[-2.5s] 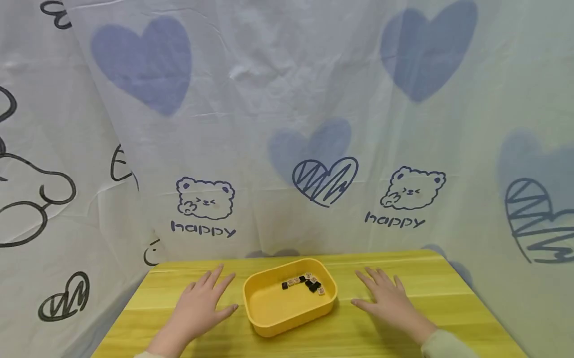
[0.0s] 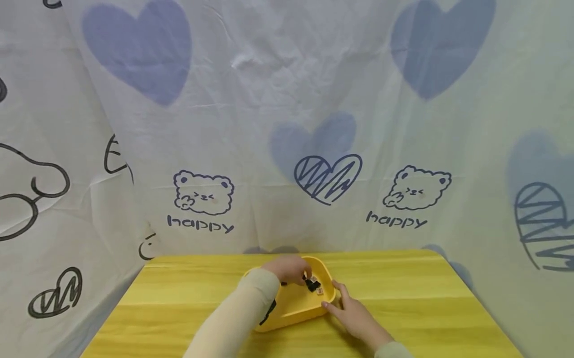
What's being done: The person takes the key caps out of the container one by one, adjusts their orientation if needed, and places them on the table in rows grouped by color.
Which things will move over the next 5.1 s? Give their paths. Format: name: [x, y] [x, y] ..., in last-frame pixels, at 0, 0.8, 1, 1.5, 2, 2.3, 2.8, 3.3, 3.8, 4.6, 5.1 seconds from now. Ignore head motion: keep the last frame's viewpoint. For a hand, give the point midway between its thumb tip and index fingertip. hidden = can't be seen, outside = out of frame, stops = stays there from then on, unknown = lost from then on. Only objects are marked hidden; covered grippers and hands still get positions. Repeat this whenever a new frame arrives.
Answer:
black key cap: [312, 287] [312, 287] [310, 292] [309, 287] [308, 286] [304, 290] [305, 295] [313, 304] [317, 336] [317, 355] [317, 356]
left hand: [305, 277] [309, 284] [306, 286] [308, 284] [306, 284] [304, 289] [304, 291] [312, 299] [315, 331] [312, 351] [313, 347]
right hand: [323, 284] [323, 289] [322, 289] [323, 289] [322, 288] [322, 288] [322, 289] [322, 289] [323, 289] [323, 291] [319, 296]

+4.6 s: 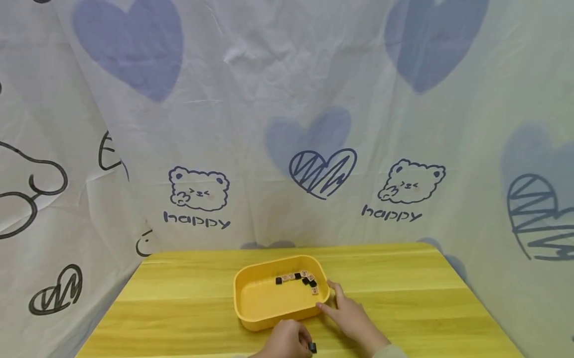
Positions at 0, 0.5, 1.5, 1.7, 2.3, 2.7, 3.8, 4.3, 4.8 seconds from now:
left hand: [308, 343] [309, 339] [298, 281] [302, 278] [309, 277] [317, 294] [312, 296] [302, 292] [302, 285]

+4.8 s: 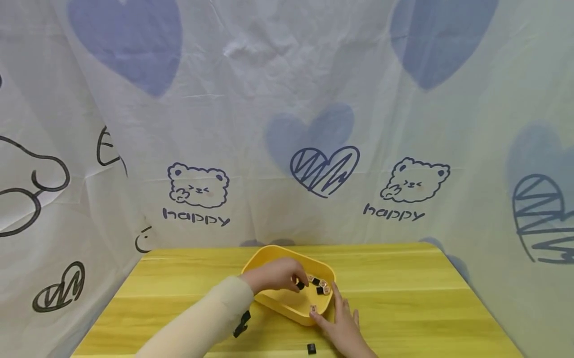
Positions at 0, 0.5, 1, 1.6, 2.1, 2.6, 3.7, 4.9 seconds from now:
black key cap: [300, 285] [297, 297] [297, 318] [298, 343] [300, 347] stops
left hand: [301, 284] [297, 292] [296, 314] [294, 339] [296, 342] [297, 344] [298, 299] [315, 291]

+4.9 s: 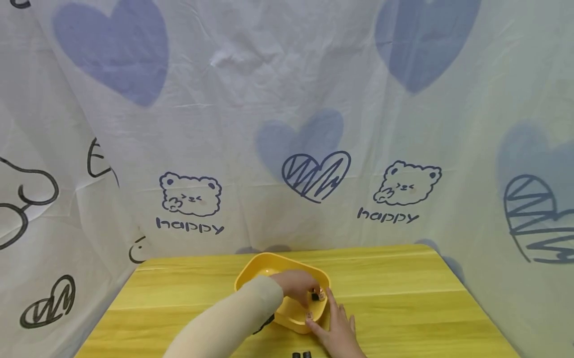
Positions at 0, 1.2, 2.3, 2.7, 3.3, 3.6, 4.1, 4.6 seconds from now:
black key cap: [315, 296] [308, 301] [293, 302] [286, 327] [284, 351] stops
left hand: [310, 297] [307, 301] [294, 301] [287, 323] [284, 346] [285, 349] [283, 350] [285, 335]

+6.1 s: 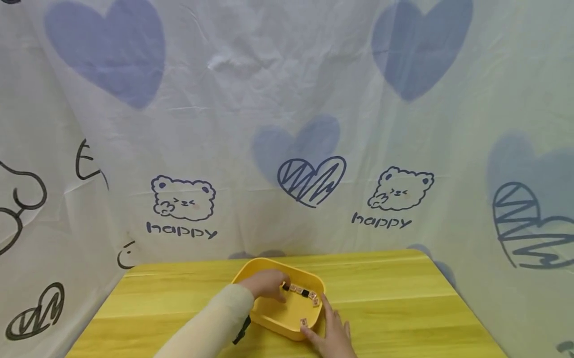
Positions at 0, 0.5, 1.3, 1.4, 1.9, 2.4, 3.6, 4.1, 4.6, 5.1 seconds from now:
black key cap: [286, 286] [286, 286] [285, 307] [285, 309] [285, 300] [280, 304] outside stops
left hand: [285, 288] [287, 288] [284, 304] [283, 306] [284, 299] [280, 301] outside stops

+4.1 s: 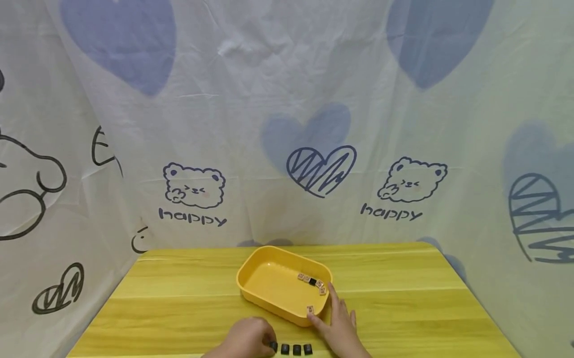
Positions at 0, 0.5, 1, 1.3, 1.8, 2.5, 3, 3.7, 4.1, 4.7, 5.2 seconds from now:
black key cap: [312, 281] [312, 281] [312, 281] [312, 281] [312, 281] [312, 281] [312, 281] [312, 281] [312, 283] [314, 290] [312, 296]
left hand: [274, 343] [274, 341] [273, 342] [274, 342] [273, 341] [293, 307] [303, 288] [307, 286] [307, 285] [308, 289] [308, 293]

